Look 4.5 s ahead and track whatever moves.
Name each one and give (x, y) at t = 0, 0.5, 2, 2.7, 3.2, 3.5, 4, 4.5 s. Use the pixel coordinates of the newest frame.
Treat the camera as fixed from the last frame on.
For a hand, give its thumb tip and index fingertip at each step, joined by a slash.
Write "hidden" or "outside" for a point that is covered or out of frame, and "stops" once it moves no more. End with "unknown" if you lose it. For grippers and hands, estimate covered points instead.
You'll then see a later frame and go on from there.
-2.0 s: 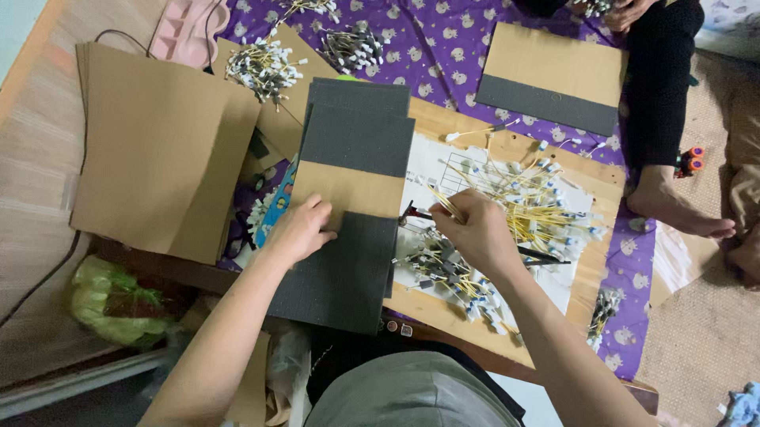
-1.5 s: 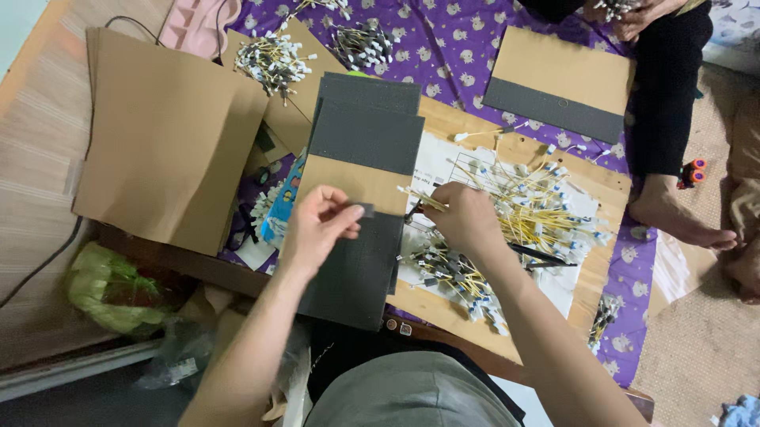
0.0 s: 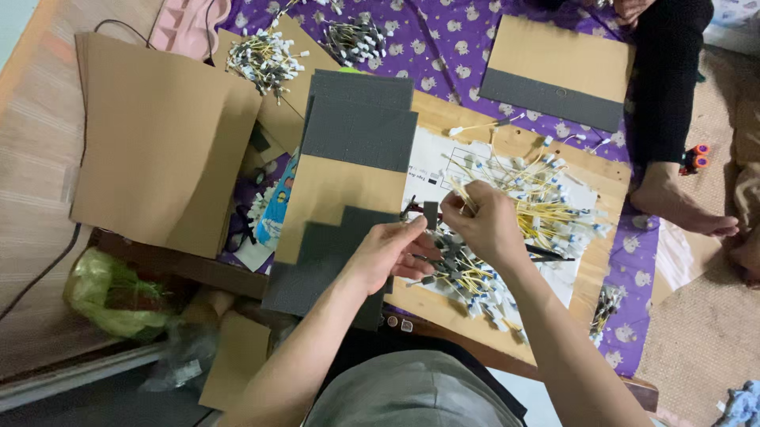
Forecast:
bunch of yellow wires with white connectors: (465, 199) (489, 213) (502, 225) (507, 209) (437, 203) (438, 196) (436, 202) (463, 200)
small gray foam strip: (431, 215) (452, 229) hidden hidden hidden hidden hidden hidden
small gray foam strip: hidden hidden hidden hidden (349, 221) (347, 220) (368, 216) (423, 223)
yellow wire with white connectors: (432, 218) (454, 231) (464, 245) hidden hidden hidden hidden hidden
left hand: (421, 220)/(430, 241) (441, 224)/(451, 215) (453, 248)/(459, 224) (367, 219)/(366, 200) (346, 233)/(335, 214) (345, 231)/(329, 217) (371, 218)/(361, 216) (413, 228)/(409, 224)
right hand: (446, 205)/(463, 212) (464, 223)/(477, 229) (489, 231)/(475, 241) (489, 219)/(485, 218) (430, 207)/(435, 203) (426, 203)/(431, 198) (429, 208)/(435, 196) (448, 196)/(438, 212)

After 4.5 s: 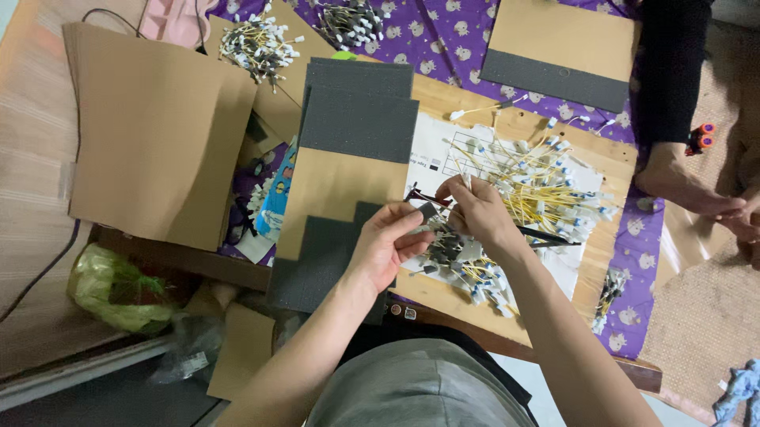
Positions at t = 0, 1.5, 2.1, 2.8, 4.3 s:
bunch of yellow wires with white connectors: (467, 186) (474, 183) (483, 187) (479, 192) (456, 178)
small gray foam strip: (426, 211) (432, 198) (433, 193) (440, 212) hidden
left hand: (416, 216)/(412, 212) (406, 198)/(431, 220) (422, 197)/(426, 180) (439, 221)/(438, 165) (357, 227)/(350, 203)
right hand: (451, 182)/(442, 199) (450, 193)/(453, 193) (450, 203)/(452, 202) (454, 214)/(456, 219) (434, 186)/(440, 183)

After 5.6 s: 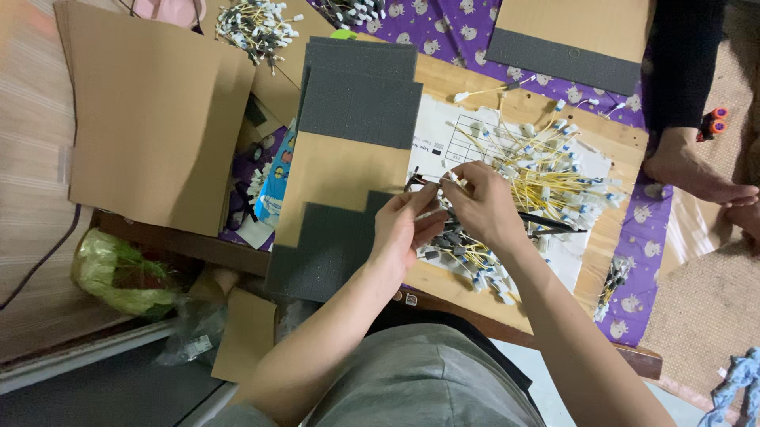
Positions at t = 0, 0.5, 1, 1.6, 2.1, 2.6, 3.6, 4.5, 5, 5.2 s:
bunch of yellow wires with white connectors: (456, 180) (481, 171) (482, 179) (482, 189) (460, 213) (509, 182) (520, 196) (529, 188) (575, 172) (545, 169)
small gray foam strip: (430, 198) (435, 182) (449, 193) (437, 189) (442, 189) (446, 188) (448, 191) hidden hidden hidden
yellow wire with white connectors: (432, 184) (439, 192) (448, 193) (435, 188) (440, 191) (442, 187) (445, 190) (434, 212) (472, 212) hidden
left hand: (426, 190)/(428, 196) (412, 185)/(434, 200) (436, 186)/(446, 182) (401, 167)/(421, 156) (416, 189)/(427, 166) (423, 202)/(431, 183) (426, 198)/(439, 182) (442, 216)/(443, 200) (471, 223)/(479, 210) (396, 201)/(400, 188)
right hand: (445, 183)/(452, 177) (450, 187)/(455, 183) (460, 199)/(461, 196) (458, 201)/(457, 190) (459, 222)/(444, 202) (467, 198)/(469, 194) (465, 207)/(466, 201) (494, 188)/(470, 197) (566, 182)/(557, 170) (540, 181)/(535, 172)

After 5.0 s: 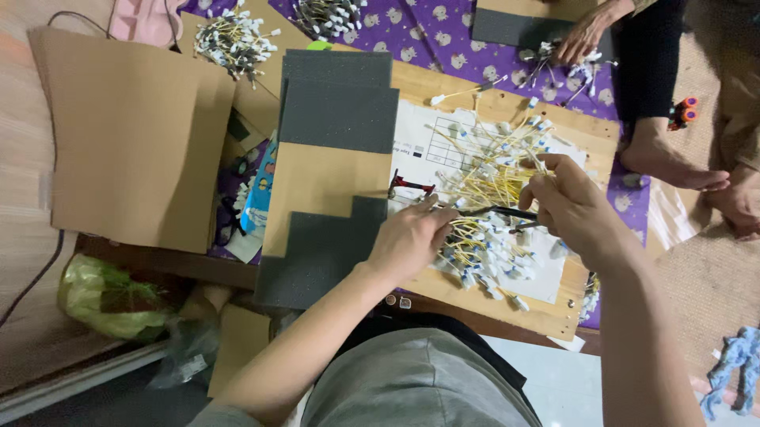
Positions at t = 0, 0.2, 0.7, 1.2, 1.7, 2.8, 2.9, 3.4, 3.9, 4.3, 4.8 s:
bunch of yellow wires with white connectors: (540, 168) (513, 167) (451, 174) (431, 178) (443, 181) (445, 181) (447, 179) (447, 183) (450, 183) (470, 182) (526, 161)
small gray foam strip: hidden hidden (355, 213) (350, 201) (407, 193) (407, 175) (409, 180) (406, 188) (408, 192) hidden hidden
yellow wire with white connectors: hidden hidden hidden hidden (412, 183) (408, 187) (408, 188) (403, 187) (403, 192) (410, 200) (431, 215)
left hand: (448, 223)/(455, 211) (376, 207)/(379, 195) (360, 226)/(355, 202) (361, 209)/(342, 200) (398, 201)/(397, 198) (372, 161)/(405, 177) (380, 165)/(406, 179) (400, 193)/(401, 176) (397, 201)/(396, 157) (410, 208)/(407, 184) (429, 229)/(426, 219)
right hand: (532, 178)/(525, 168) (508, 179)/(504, 171) (435, 185)/(434, 182) (417, 185)/(421, 170) (425, 191)/(430, 186) (425, 193)/(429, 190) (427, 192)/(429, 191) (425, 194)/(427, 192) (426, 197)/(425, 197) (438, 183)/(431, 197) (512, 157)/(505, 175)

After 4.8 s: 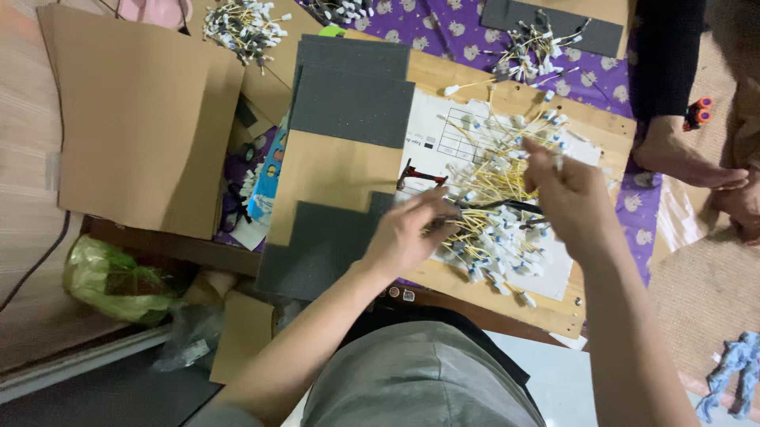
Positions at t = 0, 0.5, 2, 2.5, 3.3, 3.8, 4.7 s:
bunch of yellow wires with white connectors: (553, 160) (469, 164) (457, 182) (474, 185) (478, 190) hidden hidden
small gray foam strip: hidden (379, 206) (421, 195) (423, 173) (433, 190) hidden hidden
yellow wire with white connectors: hidden hidden (427, 181) (425, 185) (433, 191) (454, 200) hidden
left hand: (446, 225)/(444, 215) (378, 216)/(375, 202) (419, 188)/(417, 192) (387, 156)/(426, 177) (420, 190)/(428, 146) (453, 202)/(453, 187) (390, 194)/(387, 182)
right hand: (539, 155)/(529, 173) (440, 163)/(445, 162) (438, 191)/(436, 179) (444, 192)/(448, 187) (451, 198)/(450, 196) (529, 148)/(509, 146) (437, 187)/(438, 178)

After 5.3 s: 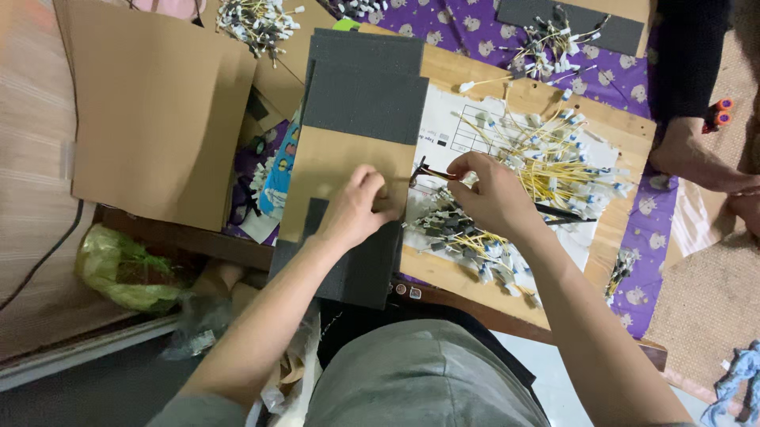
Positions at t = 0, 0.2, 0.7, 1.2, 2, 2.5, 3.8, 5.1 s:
small gray foam strip: (387, 205) (410, 188) (435, 189) (433, 198) (441, 200) (453, 205) hidden hidden
yellow wire with white connectors: (444, 176) (442, 177) (443, 181) (438, 186) (438, 195) (447, 204) hidden hidden
left hand: (394, 210)/(379, 195) (399, 190)/(391, 182) (423, 197)/(421, 197) (422, 195)/(423, 195) (437, 201)/(440, 177) (449, 224)/(454, 175) (352, 224)/(353, 204) (396, 215)/(392, 200)
right hand: (452, 187)/(455, 173) (452, 189)/(452, 176) (452, 191)/(451, 179) (452, 195)/(449, 183) (462, 205)/(463, 196) (470, 212)/(469, 215) (510, 131)/(515, 127) (447, 185)/(449, 182)

